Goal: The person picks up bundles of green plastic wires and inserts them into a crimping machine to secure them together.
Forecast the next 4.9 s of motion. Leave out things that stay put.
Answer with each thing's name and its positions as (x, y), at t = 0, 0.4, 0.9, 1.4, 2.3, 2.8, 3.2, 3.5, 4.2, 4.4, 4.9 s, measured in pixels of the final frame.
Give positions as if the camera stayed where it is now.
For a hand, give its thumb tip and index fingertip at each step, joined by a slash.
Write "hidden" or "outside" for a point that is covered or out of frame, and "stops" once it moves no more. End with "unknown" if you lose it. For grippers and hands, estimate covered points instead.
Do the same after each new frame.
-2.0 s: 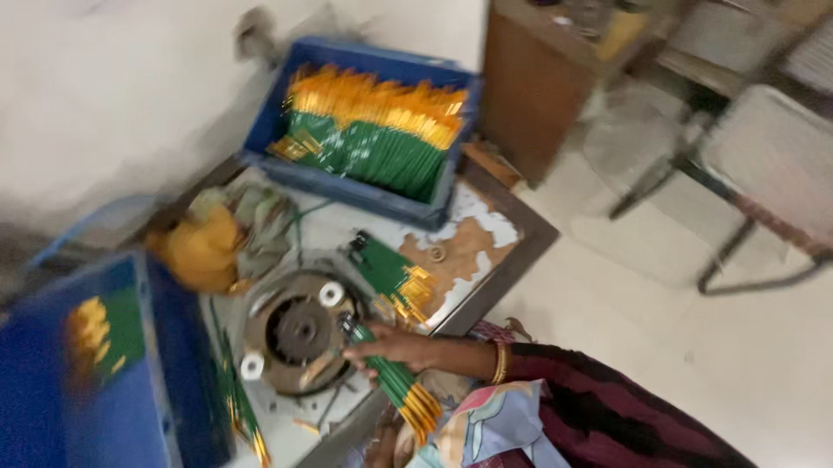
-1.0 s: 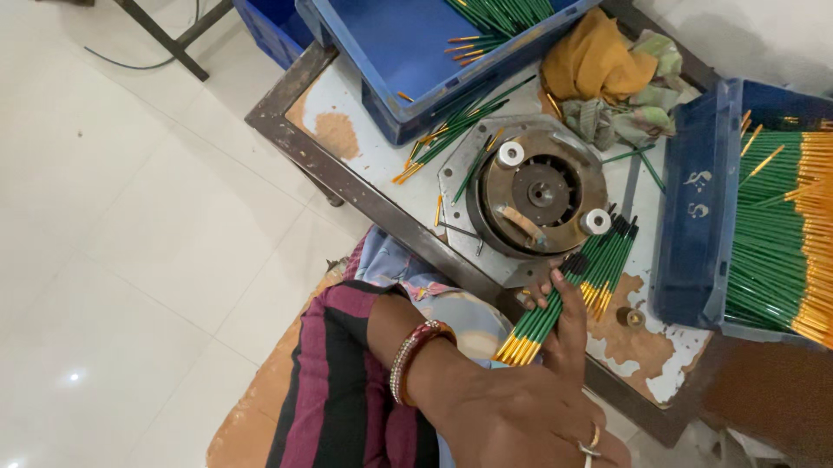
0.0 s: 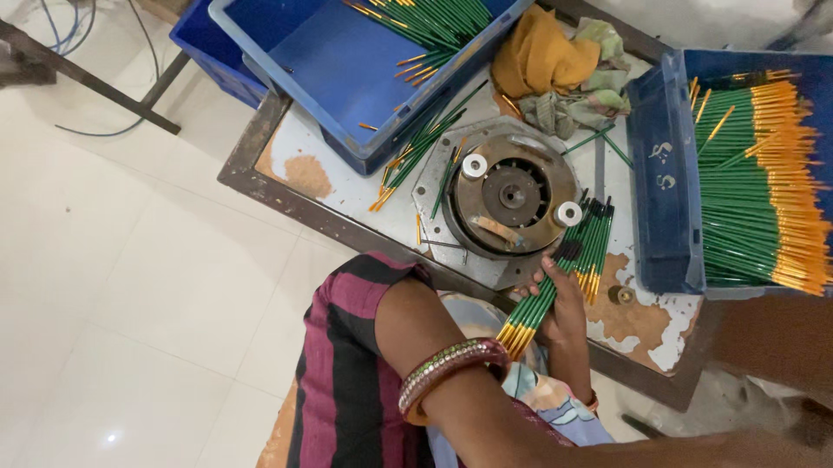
small bundle of green brushes: (539, 302) (545, 277) (533, 262) (534, 249) (564, 222) stops
thick bundle of green brushes: (429, 23) (429, 23) (429, 23) (429, 23) (446, 15) (415, 64) (428, 16) (401, 42) (387, 1) outside (345, 16)
left hand: outside/(716, 433) (717, 445)/(768, 394) (728, 433)/(777, 389) (546, 249)/(549, 191) (453, 44)/(432, 23) (428, 45)/(432, 25) outside (434, 21)/(437, 11) (405, 8)/outside outside outside
right hand: (549, 263)/(548, 261) (558, 244)/(558, 239) (549, 234)/(548, 232) (544, 222)/(536, 223) (734, 216)/(732, 225) (729, 212)/(733, 224) (722, 221)/(723, 234) (722, 222)/(724, 235) (708, 246)/(709, 258) (708, 248)/(709, 254) (701, 245)/(704, 250)

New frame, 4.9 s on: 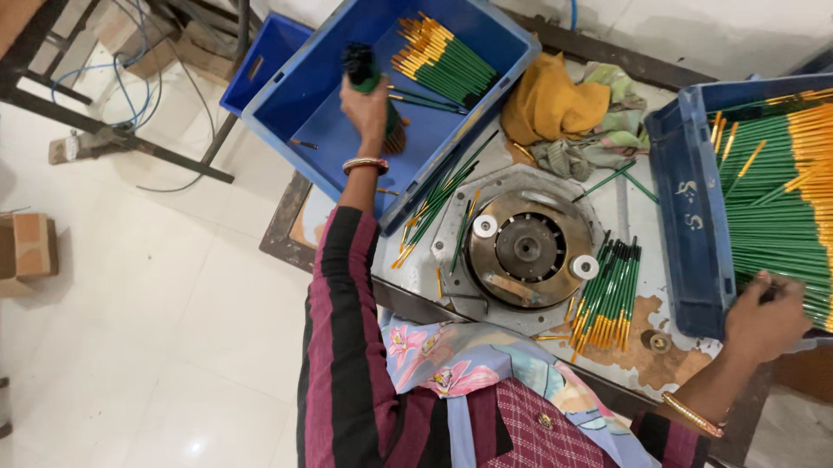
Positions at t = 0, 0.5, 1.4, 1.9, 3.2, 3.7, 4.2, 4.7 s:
thick bundle of green brushes: (371, 94) (495, 296) (463, 272) (460, 291) (465, 299) (465, 299) (478, 299) (470, 301)
few green brushes with black tips: hidden hidden (597, 242) (556, 250) (579, 268) (557, 261) (520, 293) (553, 259)
left hand: (381, 75)/(365, 69) (501, 274)/(503, 265) (488, 268)/(479, 258) (469, 271)/(467, 264) (477, 275)/(469, 265) (476, 280)/(470, 272) (500, 303)/(491, 268) (487, 289)/(479, 279)
right hand: (761, 284)/(766, 290) (536, 241)/(533, 224) (608, 246)/(599, 250) (553, 254)/(556, 255) (582, 273)/(587, 270) (549, 259)/(562, 252) (522, 299)/(534, 293) (561, 274)/(565, 256)

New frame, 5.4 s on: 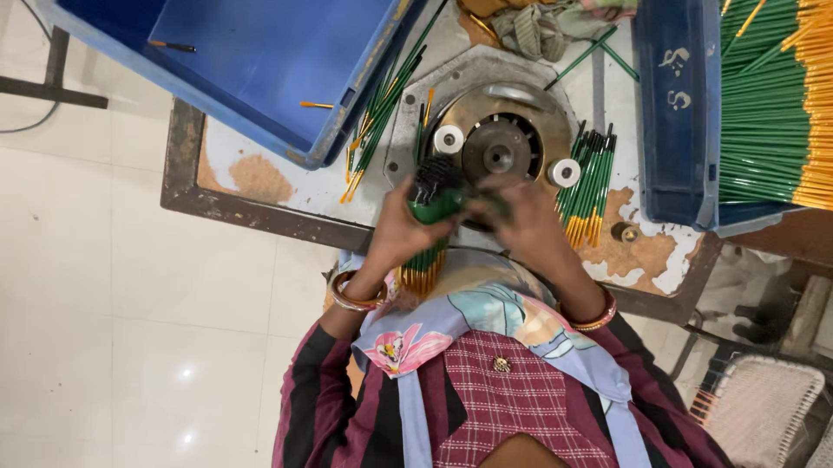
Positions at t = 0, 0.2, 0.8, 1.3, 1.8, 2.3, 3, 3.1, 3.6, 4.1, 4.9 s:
thick bundle of green brushes: (429, 218) (432, 229) (414, 232) (432, 227) (414, 230) (417, 231) (423, 237) (419, 234) (424, 239) (419, 230) (418, 229)
few green brushes with black tips: (492, 202) (514, 207) (505, 166) (483, 214) (504, 170) (507, 163) (510, 174) (506, 171) (522, 169) (591, 185) (513, 163)
left hand: (456, 222)/(448, 189) (459, 225)/(451, 184) (432, 207)/(425, 194) (456, 230)/(447, 189) (437, 204)/(426, 192) (434, 217)/(427, 197) (436, 204)/(427, 192) (432, 208)/(427, 200) (440, 224)/(435, 203) (439, 203)/(433, 199) (431, 214)/(425, 191)
right hand: (499, 200)/(496, 187) (500, 217)/(506, 202) (511, 181)/(519, 155) (497, 206)/(497, 190) (510, 183)/(514, 158) (509, 173)/(515, 149) (514, 188)/(519, 158) (513, 189)/(519, 163) (511, 183)/(520, 171) (556, 180)/(560, 171) (514, 177)/(521, 164)

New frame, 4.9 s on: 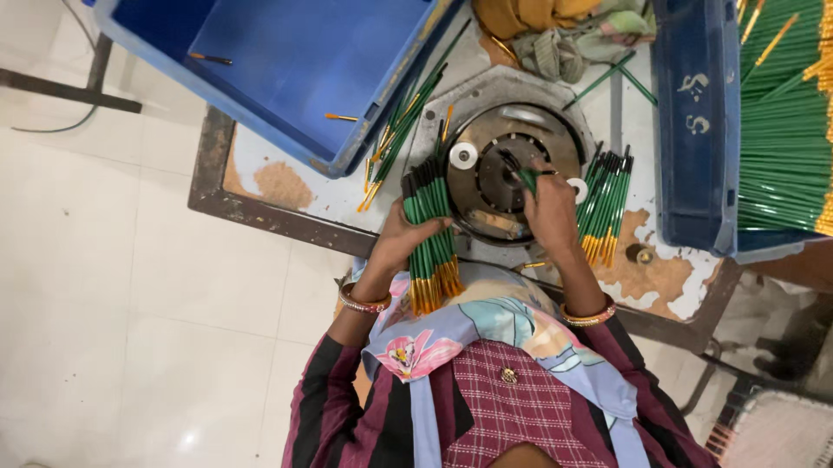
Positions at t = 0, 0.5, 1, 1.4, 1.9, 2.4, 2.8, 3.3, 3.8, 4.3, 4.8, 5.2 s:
few green brushes with black tips: (523, 175) (556, 192) (514, 178) (527, 209) (526, 185) (513, 178) (492, 228) (526, 180) (512, 177) (563, 211) (512, 184) (525, 183)
left hand: (442, 222)/(437, 200) (458, 228)/(453, 212) (448, 220)/(442, 209) (463, 236)/(457, 209) (447, 211)/(442, 200) (441, 211)/(437, 204) (465, 241)/(457, 212) (443, 212)/(439, 198) (440, 218)/(438, 207) (465, 228)/(454, 198) (440, 216)/(437, 213) (447, 232)/(443, 214)
right hand: (524, 189)/(531, 176) (538, 204)/(538, 184) (517, 196)/(530, 161) (507, 211)/(519, 194) (539, 199)/(546, 175) (517, 193)/(532, 163) (501, 226)/(513, 204) (530, 191)/(538, 180) (517, 193)/(527, 166) (530, 217)/(549, 218) (515, 201)/(527, 168) (517, 192)/(529, 170)

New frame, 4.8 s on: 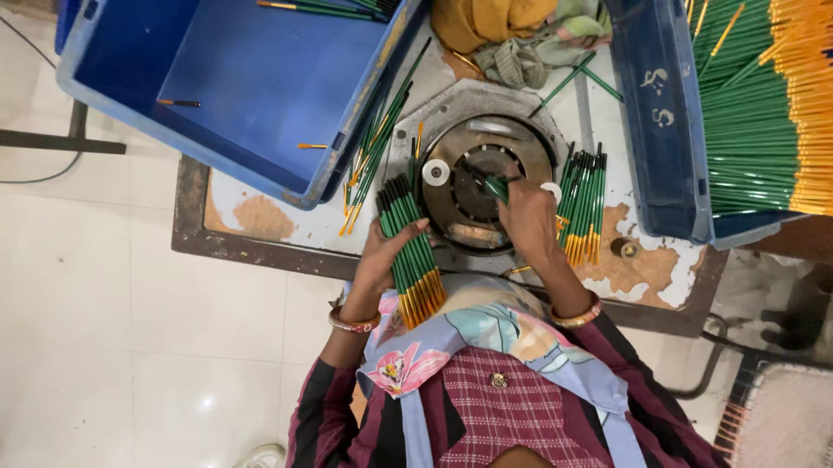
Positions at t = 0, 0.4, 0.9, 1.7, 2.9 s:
few green brushes with black tips: (493, 186) (504, 185) (515, 189) (508, 195) (502, 189)
left hand: (423, 225)/(420, 221) (430, 241)/(426, 222) (436, 234)/(431, 218) (435, 244)/(429, 219) (436, 248)/(433, 230)
right hand: (498, 202)/(507, 169) (497, 194)/(507, 171) (523, 205)/(525, 178) (495, 203)/(504, 179) (499, 201)/(507, 170)

